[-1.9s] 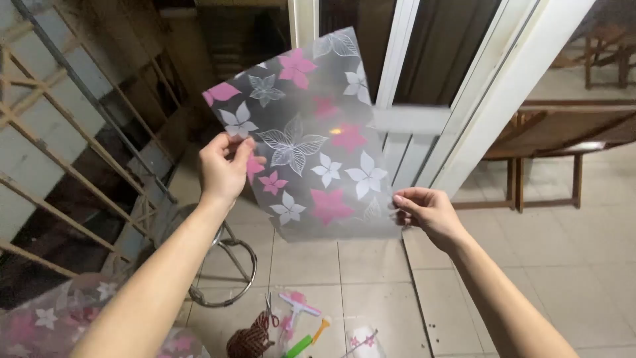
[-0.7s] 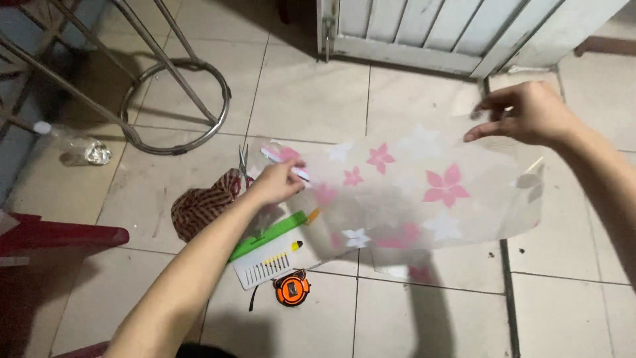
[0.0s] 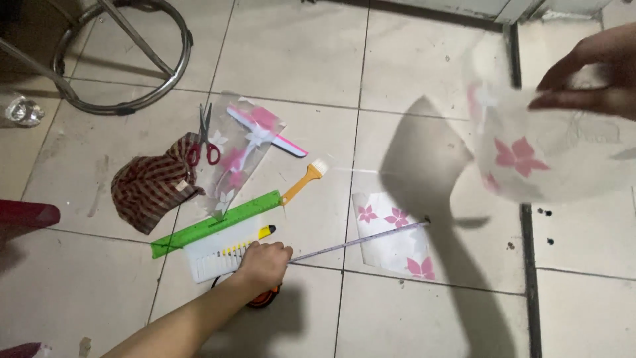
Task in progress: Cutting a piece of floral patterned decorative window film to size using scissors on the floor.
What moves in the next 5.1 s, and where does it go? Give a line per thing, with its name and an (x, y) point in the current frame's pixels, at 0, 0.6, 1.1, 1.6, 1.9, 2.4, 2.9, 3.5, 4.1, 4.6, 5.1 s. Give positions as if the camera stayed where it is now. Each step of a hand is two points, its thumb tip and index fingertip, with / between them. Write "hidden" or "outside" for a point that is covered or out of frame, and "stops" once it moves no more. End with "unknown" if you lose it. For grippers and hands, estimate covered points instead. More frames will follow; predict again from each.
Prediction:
large floral window film sheet: (537, 139) (463, 252) (396, 168) (416, 130) (441, 223) (379, 216) (412, 185) (456, 268) (471, 247) (452, 202) (442, 211)
red-handled scissors: (204, 139) (204, 139) (204, 139) (204, 139) (204, 139) (204, 139) (204, 139) (204, 139) (204, 139) (222, 173) (225, 190)
orange tape measure: (263, 293) outside outside outside outside outside outside outside outside hidden hidden
green ruler: (217, 225) (217, 225) (217, 225) (217, 225) (217, 225) (217, 225) (217, 225) (226, 257) (210, 277) (215, 264) (215, 264)
white slotted plastic scraper: (219, 256) (219, 256) (219, 256) (219, 256) (219, 256) (219, 256) (219, 256) (229, 287) (216, 295) stops
yellow utility knife: (263, 233) (263, 233) (263, 233) (263, 233) (263, 233) (263, 233) (263, 233) (272, 266) (264, 283) stops
narrow floral film offcut: (238, 154) (238, 154) (238, 154) (238, 154) (238, 154) (238, 154) (238, 154) (238, 154) (238, 154) (238, 154) (248, 204)
left hand: (281, 262)/(281, 259) (330, 300)/(332, 267) (352, 192)/(352, 181) (339, 187)/(340, 174) (313, 183)/(331, 173) (333, 212)/(343, 215) (337, 203)/(342, 182) (257, 290)/(252, 259) (271, 259)/(269, 248) (243, 202)/(239, 187) (210, 213)/(211, 208)
right hand: (547, 104)/(552, 87) (503, 220)/(501, 197) (454, 135)/(445, 147) (455, 164)/(450, 158) (483, 174)/(467, 141) (472, 174)/(440, 166) (446, 213)/(445, 183) (485, 216)/(485, 212) (491, 222)/(490, 225) (472, 184)/(474, 189) (458, 188)/(449, 195)

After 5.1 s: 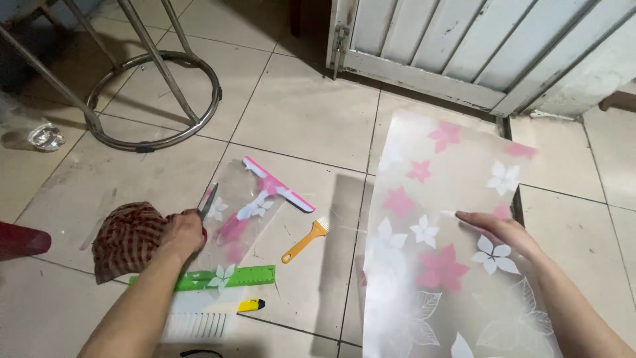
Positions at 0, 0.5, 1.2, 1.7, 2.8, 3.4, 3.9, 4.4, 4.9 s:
large floral window film sheet: (452, 239) (481, 186) (493, 219) (453, 236) (540, 222) (504, 284) (434, 253) (427, 244) (448, 220)
red-handled scissors: (203, 214) (239, 326) hidden hidden hidden hidden (306, 303) (276, 312) hidden
narrow floral film offcut: (234, 224) outside stops
left hand: (191, 230)/(193, 224) (279, 246)/(289, 227) (348, 334)/(341, 302) (360, 254)/(362, 220) outside/(373, 315) (409, 246)/(392, 209) (349, 194)/(335, 167) (336, 201)/(325, 176) (325, 210)/(321, 182)
right hand: (472, 215)/(460, 220) (524, 170)/(522, 177) (604, 179)/(601, 193) (511, 195)/(503, 197) outside (581, 162)/(544, 161) (500, 210)/(485, 202) (481, 222)/(461, 202) (483, 227)/(469, 201)

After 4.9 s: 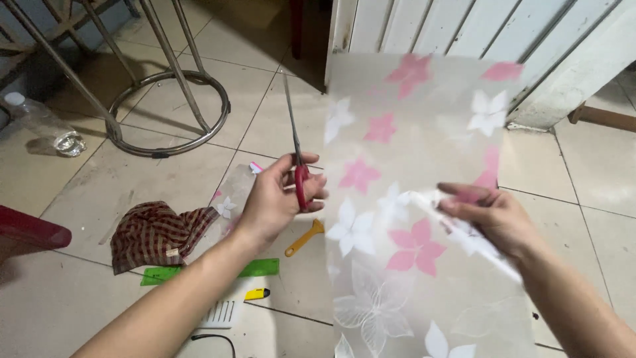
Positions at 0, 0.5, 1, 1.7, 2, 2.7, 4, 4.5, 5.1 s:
large floral window film sheet: (422, 204) (468, 167) (470, 170) (470, 177) (470, 176) (471, 178) (473, 177) (473, 176) (471, 181)
red-handled scissors: (299, 159) (331, 268) (339, 263) stops
left hand: (320, 185)/(318, 165) (331, 312)/(345, 272) (338, 306)/(348, 262) (330, 299)/(348, 250) (333, 298)/(348, 250) (332, 301)/(340, 259) stops
right hand: (449, 207)/(440, 189) (506, 185)/(505, 160) (511, 186)/(514, 161) (512, 194)/(516, 170) (511, 194)/(518, 171) (513, 193)/(521, 168) (510, 197)/(512, 172) (509, 200)/(510, 174) (507, 202)/(509, 177)

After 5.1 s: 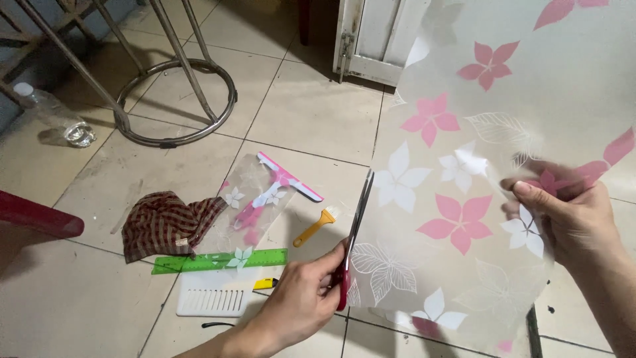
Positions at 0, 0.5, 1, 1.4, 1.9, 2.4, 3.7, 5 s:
large floral window film sheet: (484, 167) (482, 171) (481, 170) (480, 172) (480, 175) (478, 177) (477, 184) (477, 176)
right hand: (523, 188)/(524, 162) (519, 191)/(520, 168) (519, 193)/(516, 172) (516, 195)/(515, 177) (513, 198)/(512, 169) (512, 198)/(511, 169) (510, 203)/(506, 176) (521, 201)/(513, 197)

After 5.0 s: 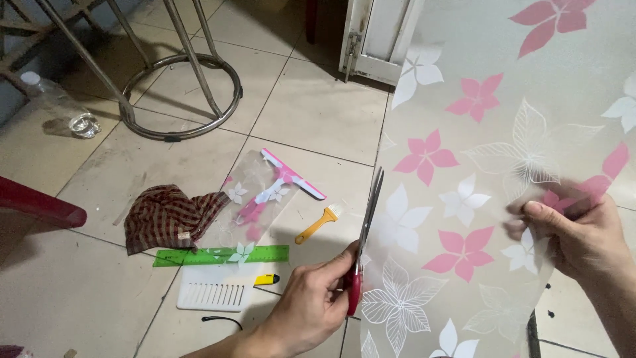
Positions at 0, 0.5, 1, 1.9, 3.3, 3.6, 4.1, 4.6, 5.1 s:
large floral window film sheet: (487, 179) (488, 181) (489, 182) (487, 174) (483, 183) (480, 185) (499, 175) (506, 174) (507, 166)
red-handled scissors: (362, 246) (360, 247) (362, 245) (360, 244) (356, 235) (356, 237) (331, 249) (290, 222) (341, 263)
left hand: (358, 286)/(367, 247) (361, 287)/(371, 260) (364, 284)/(366, 254) (366, 282)/(363, 235) (360, 274)/(363, 238) (363, 275)/(364, 246) (336, 285)/(331, 240) (306, 255)/(297, 215) (339, 302)/(337, 251)
right hand: (532, 206)/(523, 202) (538, 206)/(533, 193) (535, 208)/(530, 193) (530, 212)/(525, 199) (527, 214)/(520, 196) (529, 215)/(520, 191) (551, 206)/(546, 183) (568, 202)/(559, 185) (574, 198)/(569, 174)

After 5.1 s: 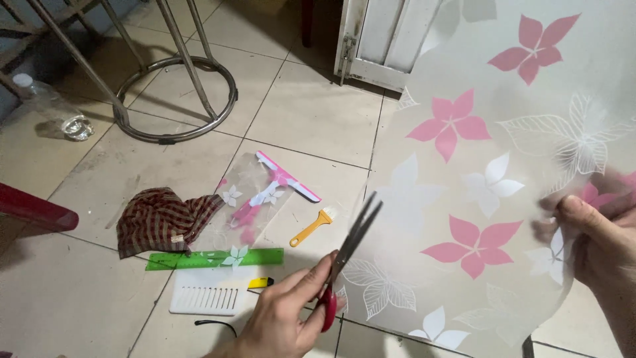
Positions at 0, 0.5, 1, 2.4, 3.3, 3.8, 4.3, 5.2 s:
large floral window film sheet: (502, 169) (488, 177) (479, 188) (472, 183) (480, 178) (484, 174) (481, 172) (479, 154)
red-handled scissors: (337, 266) (339, 254) (339, 245) (342, 246) (343, 250) (343, 249) (347, 238) (373, 181)
left hand: (335, 306)/(334, 254) (337, 294)/(336, 246) (339, 287)/(341, 252) (348, 286)/(347, 245) (348, 291)/(350, 254) (344, 291)/(349, 254) (352, 276)/(353, 247) (378, 212)/(378, 190)
right hand: (568, 200)/(563, 176) (543, 214)/(539, 196) (527, 222)/(521, 220) (536, 226)/(528, 203) (538, 221)/(534, 192) (534, 218)/(532, 193) (531, 215)/(526, 180) (505, 177)/(510, 152)

